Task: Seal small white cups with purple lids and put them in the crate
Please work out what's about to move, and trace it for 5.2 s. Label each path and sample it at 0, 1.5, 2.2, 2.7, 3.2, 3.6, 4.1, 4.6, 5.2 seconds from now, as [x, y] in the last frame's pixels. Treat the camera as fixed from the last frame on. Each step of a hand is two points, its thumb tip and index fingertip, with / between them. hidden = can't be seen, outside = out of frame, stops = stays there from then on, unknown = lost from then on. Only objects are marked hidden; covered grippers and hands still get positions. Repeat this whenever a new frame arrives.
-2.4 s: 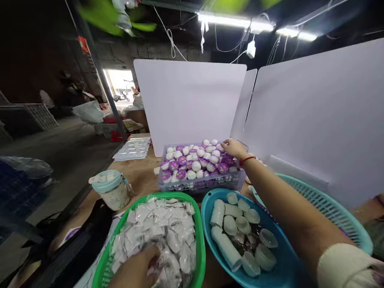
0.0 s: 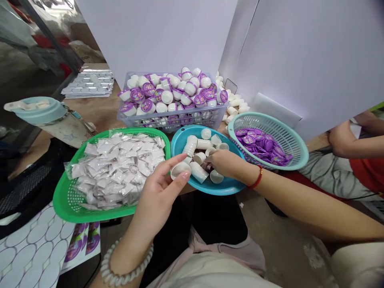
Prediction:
small white cup: [181, 171] [190, 181] [194, 187] [192, 199] [186, 208] [179, 211] [187, 217] [188, 206] [189, 201]
purple lid: hidden hidden hidden [186, 198] [189, 200] [184, 210] [191, 203] [195, 193] [182, 188]
small brown packet: hidden [191, 180] [196, 187] hidden hidden hidden hidden hidden hidden
left hand: [192, 168]/[187, 155] [200, 169]/[201, 171] [202, 179]/[204, 177] [207, 199]/[196, 172] [217, 220]/[203, 184] [165, 173]/[193, 184] [177, 191]/[191, 188] [183, 202]/[185, 190] [191, 214]/[177, 197]
right hand: [213, 164]/[210, 168] [248, 144]/[246, 140] [250, 127]/[257, 133] [199, 199]/[180, 199] [192, 220]/[183, 204] [192, 218]/[174, 212] [185, 234]/[180, 198] [193, 218]/[191, 192] [198, 208]/[188, 188]

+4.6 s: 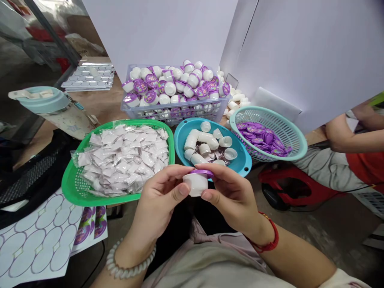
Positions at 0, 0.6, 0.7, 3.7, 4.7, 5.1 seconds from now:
purple lid: [202, 173] [189, 169] [189, 169] hidden hidden hidden
left hand: [191, 180]/[191, 171] [199, 191]/[184, 178] [201, 192]/[182, 180] [190, 166]/[195, 158] [197, 160]/[201, 155] [197, 159]/[199, 149]
right hand: [201, 194]/[198, 171] [206, 184]/[194, 169] [207, 182]/[194, 169] [206, 153]/[198, 151] [213, 161]/[209, 159] [210, 155]/[207, 155]

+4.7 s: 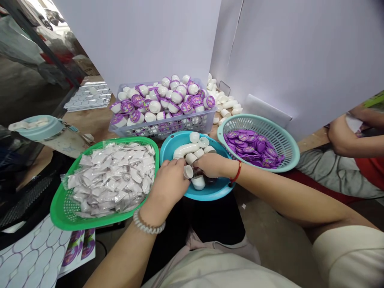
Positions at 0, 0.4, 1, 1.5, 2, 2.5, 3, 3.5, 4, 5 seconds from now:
small white cup: [188, 171] [185, 169] [179, 164] [182, 167] [185, 165] [186, 166] [201, 169] [200, 170] [202, 172] [192, 180]
small brown packet: hidden hidden hidden hidden [198, 153] [191, 162] [206, 164] [206, 166] [207, 167] [192, 179]
small white cup: hidden hidden hidden hidden hidden [184, 185] [190, 186] [197, 186] [203, 187] [192, 197]
left hand: [181, 176]/[186, 171] [180, 176]/[183, 165] [182, 169]/[180, 156] [191, 169]/[187, 159] [193, 167]/[190, 154] [186, 163]/[192, 154] [201, 164]/[207, 157] [212, 173]/[206, 167] [207, 167]/[212, 167] [183, 176]/[196, 166]
right hand: [202, 174]/[198, 172] [199, 168]/[196, 168] [196, 167]/[195, 164] [199, 168]/[199, 168] [200, 156]/[200, 152] [199, 170]/[186, 163] [204, 166]/[207, 155] [208, 165]/[206, 165] [207, 170]/[210, 173] [254, 142]/[248, 144]

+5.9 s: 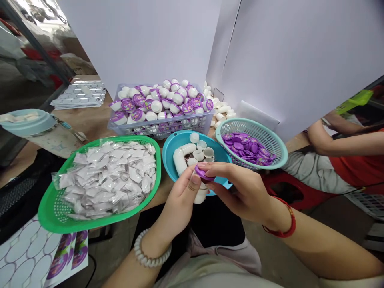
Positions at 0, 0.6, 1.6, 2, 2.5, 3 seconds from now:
small white cup: [201, 180] [199, 186] [194, 208] [193, 210] [187, 202] [201, 197]
purple lid: [203, 174] [201, 173] [192, 192] [191, 195] [195, 198] [209, 195]
small white cup: [200, 196] [200, 210] [168, 220] [167, 227] [164, 218] [165, 217]
left hand: [198, 170]/[211, 162] [198, 181]/[207, 172] [203, 224]/[194, 190] [199, 221]/[188, 194] [197, 213]/[187, 188] [194, 213]/[185, 194]
right hand: [209, 187]/[200, 175] [207, 184]/[199, 173] [204, 226]/[197, 190] [203, 231]/[194, 193] [199, 230]/[193, 186] [205, 219]/[203, 180]

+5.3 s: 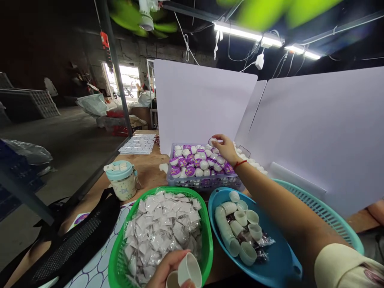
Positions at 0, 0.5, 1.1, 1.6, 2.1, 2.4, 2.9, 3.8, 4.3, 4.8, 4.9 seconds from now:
small white cup: hidden hidden [187, 261] [216, 261] [249, 274] [262, 281] [253, 276] [257, 277] [247, 284] outside outside
small white cup: hidden hidden [172, 276] outside outside outside outside outside outside outside outside
small brown packet: hidden hidden hidden hidden hidden hidden [262, 228] [261, 277] [251, 286] outside outside
right hand: [212, 142]/[211, 139] [189, 142]/[191, 139] [219, 167]/[215, 158] [251, 237]/[241, 231] [260, 237]/[256, 240] [254, 234]/[252, 236] [259, 226]/[259, 227] outside [287, 238]/[291, 230] [288, 211]/[282, 208] [291, 210]/[286, 208]

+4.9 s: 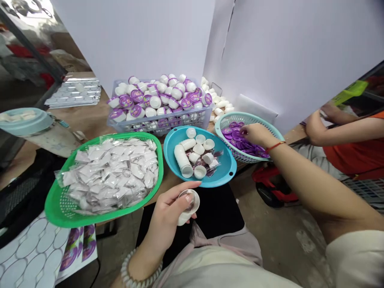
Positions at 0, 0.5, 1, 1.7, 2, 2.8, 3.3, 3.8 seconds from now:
small white cup: [189, 201] [190, 199] [185, 199] [195, 215] [196, 213] [189, 211] [196, 189] [187, 194]
small white cup: [182, 218] [183, 214] [184, 219] [186, 228] [185, 229] [179, 230] [172, 202] [165, 204]
small brown packet: [190, 200] [190, 196] [184, 195] [192, 206] [195, 212] hidden hidden hidden
purple lid: hidden [245, 134] [198, 196] [190, 206] [190, 205] [187, 204] [194, 179] [185, 185]
left hand: [193, 192]/[199, 184] [192, 191]/[199, 182] [201, 193]/[204, 178] [216, 215]/[205, 212] [205, 204]/[203, 210] [198, 213]/[199, 212] [197, 197]/[186, 179] [192, 197]/[186, 186]
right hand: [242, 136]/[240, 136] [248, 133]/[241, 135] [200, 184]/[188, 188] [199, 205]/[180, 209] [195, 235]/[182, 206] [196, 222]/[182, 205] [198, 198]/[191, 182] [194, 197]/[186, 185]

